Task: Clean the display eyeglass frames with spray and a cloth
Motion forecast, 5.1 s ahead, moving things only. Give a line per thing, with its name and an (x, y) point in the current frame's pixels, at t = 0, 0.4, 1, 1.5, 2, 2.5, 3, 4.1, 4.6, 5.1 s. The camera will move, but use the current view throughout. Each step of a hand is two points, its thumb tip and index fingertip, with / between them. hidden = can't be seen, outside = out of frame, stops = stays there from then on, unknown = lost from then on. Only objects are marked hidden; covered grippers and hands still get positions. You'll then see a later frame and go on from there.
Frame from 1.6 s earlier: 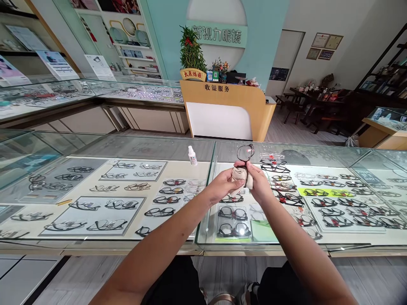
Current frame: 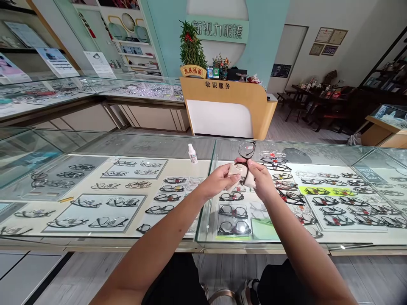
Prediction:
dark round-rimmed eyeglasses: (246, 160) (244, 161) (243, 162) (243, 161) (246, 160) (251, 159) (230, 176) (240, 164) stops
cream cleaning cloth: (241, 174) (238, 176) (237, 174) (237, 173) (233, 170) (224, 162) (219, 187) (233, 177) (237, 177) (239, 179)
left hand: (244, 175)/(243, 171) (242, 166)/(243, 166) (243, 168)/(243, 166) (246, 173)/(243, 167) (234, 160)/(239, 164) (221, 155)/(222, 156) (227, 171)/(224, 177) (240, 177)/(237, 176) (242, 180)/(238, 178) (241, 168)/(238, 175)
right hand: (247, 161)/(237, 161) (244, 165)/(233, 166) (242, 164)/(234, 168) (244, 163)/(235, 166) (247, 162)/(238, 163) (251, 162)/(244, 161) (234, 180)/(231, 177) (242, 165)/(240, 166) stops

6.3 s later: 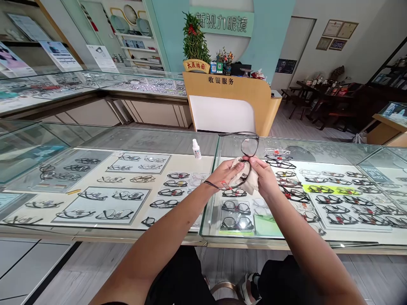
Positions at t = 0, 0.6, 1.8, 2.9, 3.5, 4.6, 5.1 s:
dark round-rimmed eyeglasses: (247, 158) (247, 158) (238, 172) (243, 170) (239, 171) (264, 150) (257, 153)
cream cleaning cloth: (245, 175) (246, 175) (236, 161) (234, 162) (232, 163) (227, 166) (229, 171)
left hand: (247, 165)/(249, 167) (246, 164)/(247, 169) (237, 156)/(236, 161) (236, 157)/(234, 164) (240, 158)/(235, 162) (234, 161)/(234, 156) (243, 166)/(244, 163)
right hand: (250, 159)/(245, 159) (250, 159)/(246, 158) (237, 170)/(235, 175) (243, 166)/(240, 172) (241, 167)/(237, 173) (269, 148)/(264, 148) (259, 152)/(254, 153)

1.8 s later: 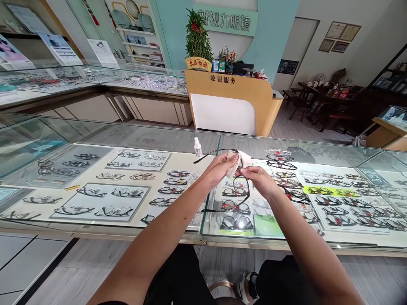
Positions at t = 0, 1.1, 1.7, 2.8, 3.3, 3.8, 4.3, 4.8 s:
dark round-rimmed eyeglasses: (240, 172) (245, 170) (242, 170) (267, 150) (259, 153) (251, 156) (258, 167) hidden
cream cleaning cloth: (238, 161) (236, 161) (234, 162) (229, 165) (230, 170) (231, 174) stops
left hand: (240, 156)/(238, 161) (239, 156)/(237, 163) (243, 157)/(237, 161) (236, 160)/(236, 155) (246, 165)/(246, 162) (241, 166)/(243, 167) (231, 162)/(231, 159) unknown
right hand: (240, 170)/(237, 174) (245, 166)/(242, 171) (243, 167)/(239, 173) (272, 148)/(266, 148) (262, 152)/(256, 153) (275, 148)/(270, 144) (290, 160)/(276, 155) unknown

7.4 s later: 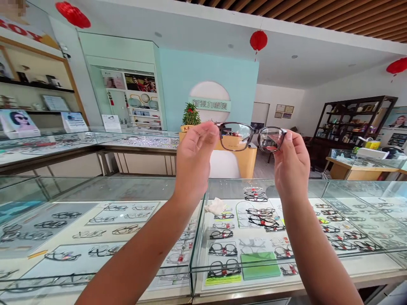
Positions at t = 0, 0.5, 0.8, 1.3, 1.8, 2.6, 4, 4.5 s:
dark round-rimmed eyeglasses: (255, 134) (250, 135) (242, 147) (225, 181) (225, 189) (221, 193) (224, 193) (220, 193)
left hand: (215, 127)/(215, 128) (212, 129)/(217, 125) (215, 143)/(215, 147) (210, 180)/(210, 183) (211, 188)/(212, 191) (209, 187)/(209, 191) (220, 193)/(219, 197) (222, 193)/(219, 196)
right hand: (289, 133)/(280, 134) (290, 135)/(284, 130) (268, 146)/(264, 148) (241, 179)/(239, 182) (237, 184)/(236, 187) (235, 191)/(231, 193) (224, 197)/(225, 196) (226, 197)/(225, 194)

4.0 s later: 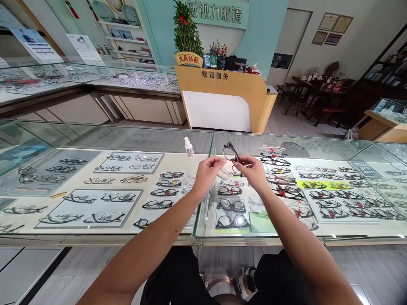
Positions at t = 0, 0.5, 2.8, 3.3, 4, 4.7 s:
dark round-rimmed eyeglasses: (234, 157) (228, 157) (280, 171) stops
black square-rimmed eyeglasses: (275, 161) (275, 161) (292, 152) (234, 152) (230, 157) (227, 155)
left hand: (228, 158)/(226, 162) (231, 159)/(227, 160) (289, 152)/(287, 153) (234, 151)/(231, 152) (230, 160)/(229, 158) (227, 157)/(225, 158)

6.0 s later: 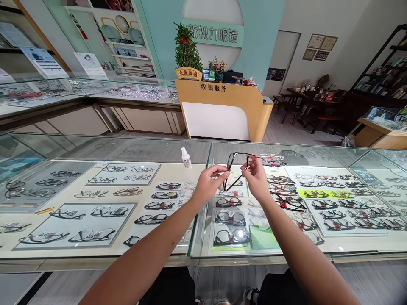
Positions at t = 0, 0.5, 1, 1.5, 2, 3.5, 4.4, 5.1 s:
black square-rimmed eyeglasses: (228, 171) (213, 156) (217, 159) (230, 170) (235, 169) (233, 176) (240, 167) (243, 166)
small white spray bottle: (186, 158) (186, 158) (186, 158) (186, 158) (186, 158) (212, 169) (221, 178) (183, 155)
left hand: (230, 172)/(228, 172) (215, 159)/(212, 159) (219, 162)/(216, 162) (231, 174)/(229, 171) (200, 156)/(195, 150) (219, 164)/(219, 175) (230, 176)/(225, 184) (190, 157)/(187, 153)
right hand: (243, 170)/(246, 157) (244, 168)/(252, 162) (249, 164)/(255, 159) (228, 179)/(228, 172) (233, 176)/(231, 173) (233, 178)/(227, 181) (242, 169)/(234, 176) (246, 167)/(238, 172)

